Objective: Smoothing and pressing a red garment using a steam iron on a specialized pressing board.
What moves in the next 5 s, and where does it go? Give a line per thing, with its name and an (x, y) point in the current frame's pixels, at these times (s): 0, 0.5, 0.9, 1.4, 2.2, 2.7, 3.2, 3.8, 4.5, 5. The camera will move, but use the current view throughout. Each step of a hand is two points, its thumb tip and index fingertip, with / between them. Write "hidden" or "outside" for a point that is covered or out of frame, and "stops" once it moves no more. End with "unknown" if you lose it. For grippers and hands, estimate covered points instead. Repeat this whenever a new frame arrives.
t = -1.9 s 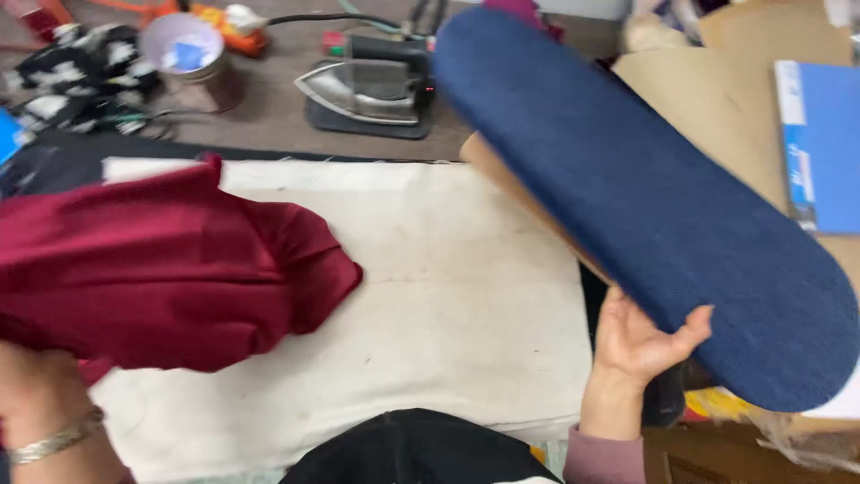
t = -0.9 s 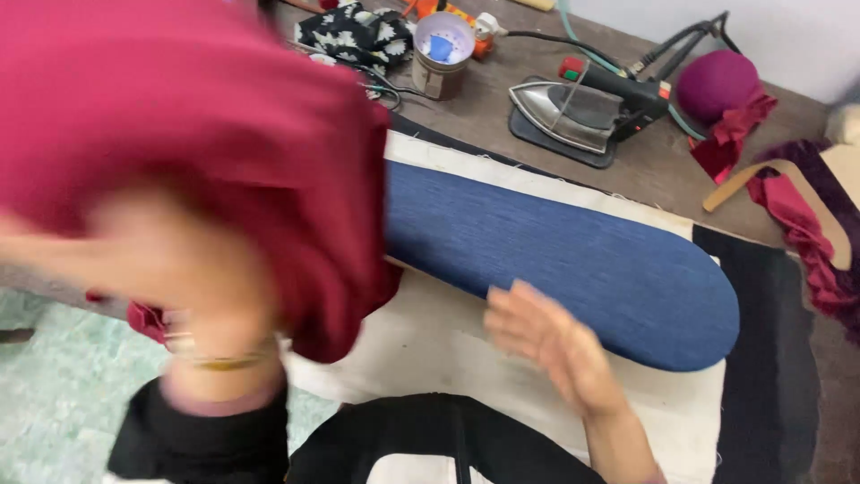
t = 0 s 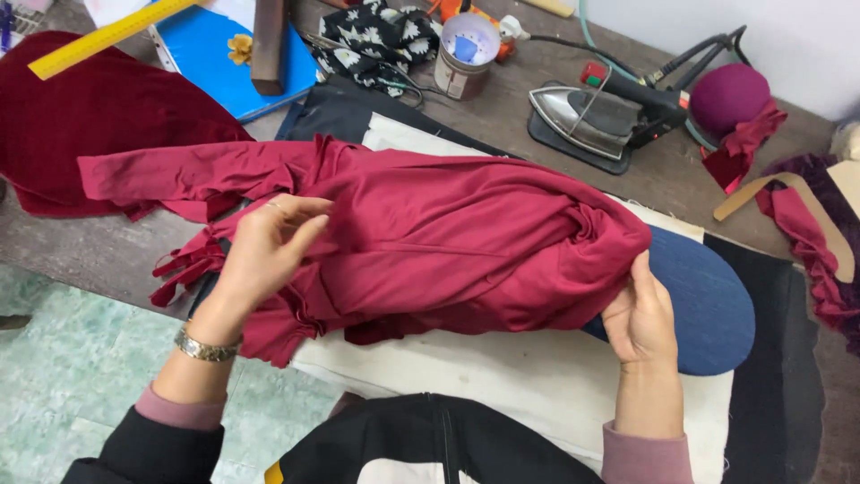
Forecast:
red garment: (410, 245) (420, 241) (423, 244) (410, 247) (377, 275) (379, 278) (379, 282) (379, 284) (376, 283) (373, 288)
left hand: (330, 222)/(336, 206) (323, 169)/(342, 145) (332, 160)/(348, 153) (282, 248)/(292, 239) (342, 241)/(327, 207) (309, 246)/(300, 229) (302, 237)/(297, 219) (349, 249)/(355, 216) (319, 256)/(320, 206) (280, 246)/(276, 224)
right hand: (643, 252)/(616, 235) (637, 254)/(616, 241) (644, 257)/(621, 242) (628, 268)/(614, 248) (527, 378)/(507, 369) (474, 246)/(468, 210) (465, 256)/(464, 230) (474, 282)/(477, 273) (487, 283)/(488, 278) (461, 284)/(459, 255)

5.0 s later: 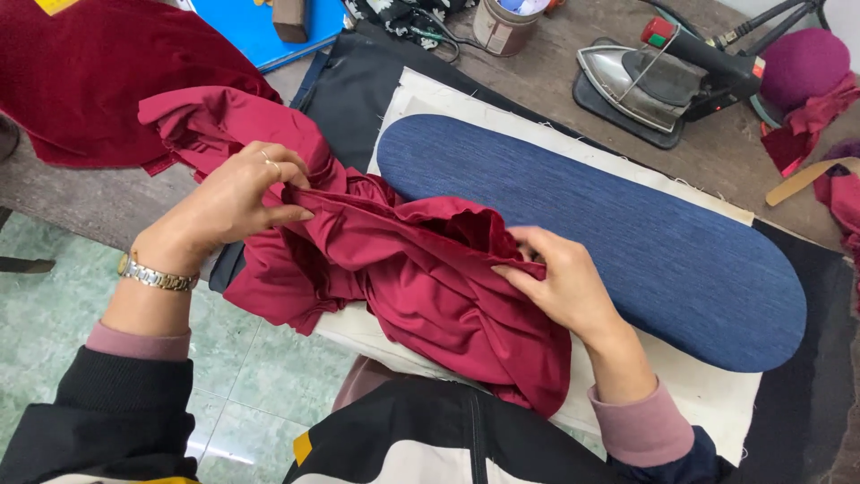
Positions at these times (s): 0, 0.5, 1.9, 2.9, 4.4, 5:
red garment: (403, 269) (468, 297) (590, 313) (602, 316) (435, 311) (382, 255)
left hand: (306, 218)/(301, 194) (381, 226)/(383, 211) (554, 154)/(548, 182) (574, 164)/(559, 168) unknown
right hand: (498, 271)/(499, 240) (620, 326)/(615, 322) (744, 300)/(745, 293) (750, 302)/(751, 293) (638, 396)/(649, 379) (626, 404)/(623, 400)

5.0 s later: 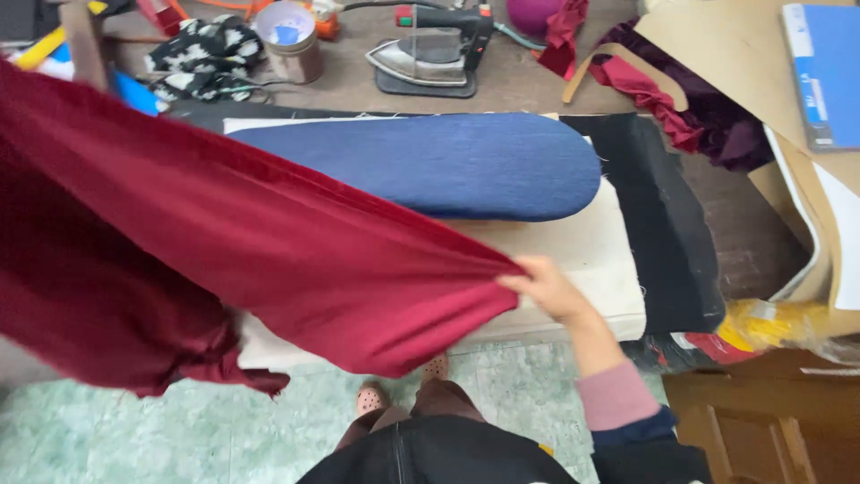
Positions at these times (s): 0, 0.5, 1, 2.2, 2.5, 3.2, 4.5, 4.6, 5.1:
red garment: (228, 249) (407, 202) (444, 220) (454, 214) (486, 201) (487, 210) (492, 192) (491, 199) (498, 193)
right hand: (494, 279)/(493, 278) (785, 180)/(790, 156) (648, 194)/(636, 183) (581, 156)/(580, 146) (606, 148)/(608, 147) (617, 160)/(610, 150) (625, 152)/(628, 168) (611, 157)/(612, 169) (586, 154)/(591, 142)

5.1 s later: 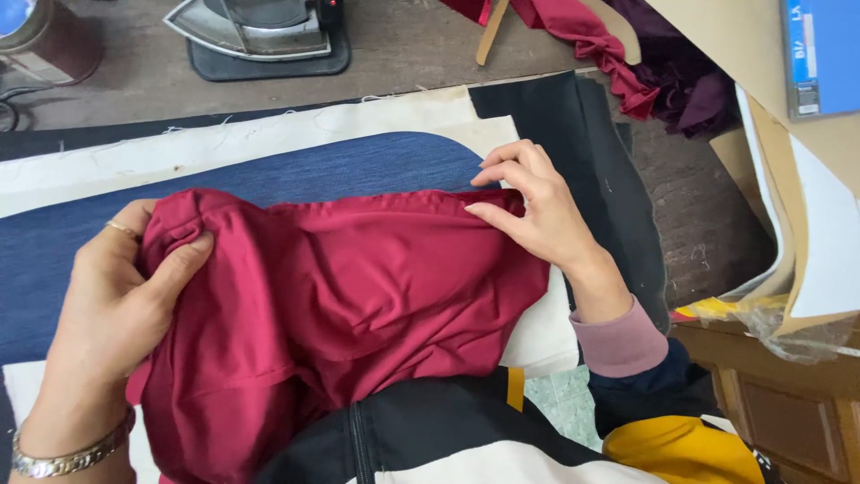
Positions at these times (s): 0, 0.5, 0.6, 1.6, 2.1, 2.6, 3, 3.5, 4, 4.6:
left hand: (208, 237)/(204, 222) (201, 239)/(186, 198) (206, 237)/(174, 177) (340, 332)/(330, 324) (329, 286)/(305, 287) (268, 220)/(214, 202) (249, 236)/(230, 217) (290, 223)/(265, 214) (286, 220)/(268, 200) (409, 308)/(388, 217)
right hand: (469, 206)/(475, 187) (464, 185)/(469, 187) (466, 184)/(470, 186) (504, 185)/(512, 180) (510, 171)/(504, 168) (448, 240)/(428, 217) (446, 239)/(426, 213) (492, 204)/(477, 189) (482, 205)/(469, 196) (454, 173)/(457, 173)

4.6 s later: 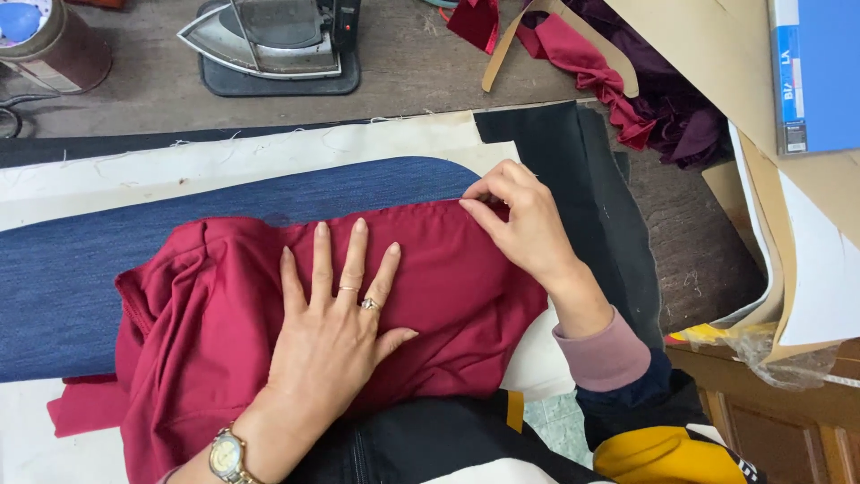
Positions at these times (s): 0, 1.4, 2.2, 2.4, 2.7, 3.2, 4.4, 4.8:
red garment: (329, 323) (332, 322) (324, 323) (322, 323) (324, 322) (323, 325) (317, 307) (317, 307)
left hand: (415, 335)/(399, 245) (361, 306)/(288, 244) (380, 302)/(332, 242) (387, 307)/(341, 240) (387, 307)/(344, 241) (420, 319)/(382, 230) (424, 324)/(386, 228) (423, 321)/(390, 228)
right hand: (463, 203)/(466, 202) (471, 198)/(469, 199) (483, 192)/(471, 189) (446, 249)/(432, 229) (461, 240)/(451, 220) (410, 284)/(398, 222) (415, 266)/(409, 208) (416, 264)/(411, 204)

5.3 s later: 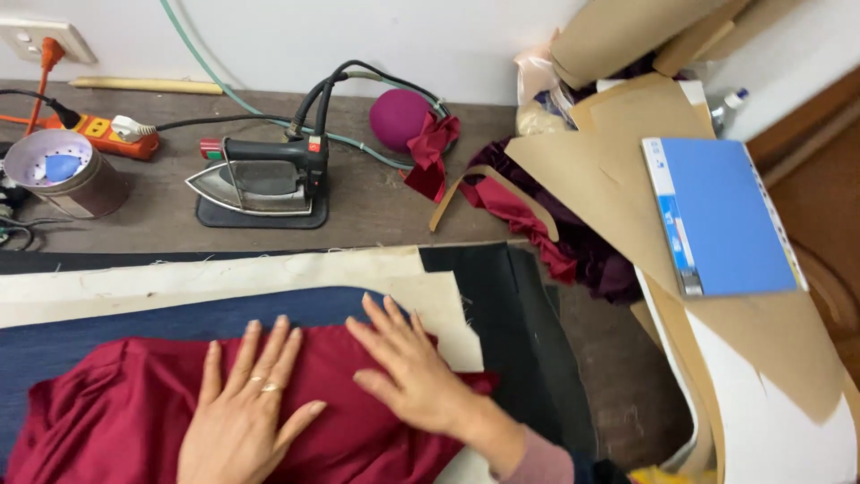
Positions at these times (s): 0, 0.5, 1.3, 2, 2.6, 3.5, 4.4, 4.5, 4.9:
small red fabric scrap: (430, 156) (430, 157) (483, 123) (349, 366) outside hidden hidden hidden hidden
left hand: (323, 409)/(296, 331) (271, 375)/(272, 338) (327, 390)/(291, 323) (261, 388)/(271, 318) outside unknown
right hand: (362, 365)/(352, 316) (425, 161)/(446, 128) (500, 118)/(493, 110) (376, 323)/(356, 289) outside unknown

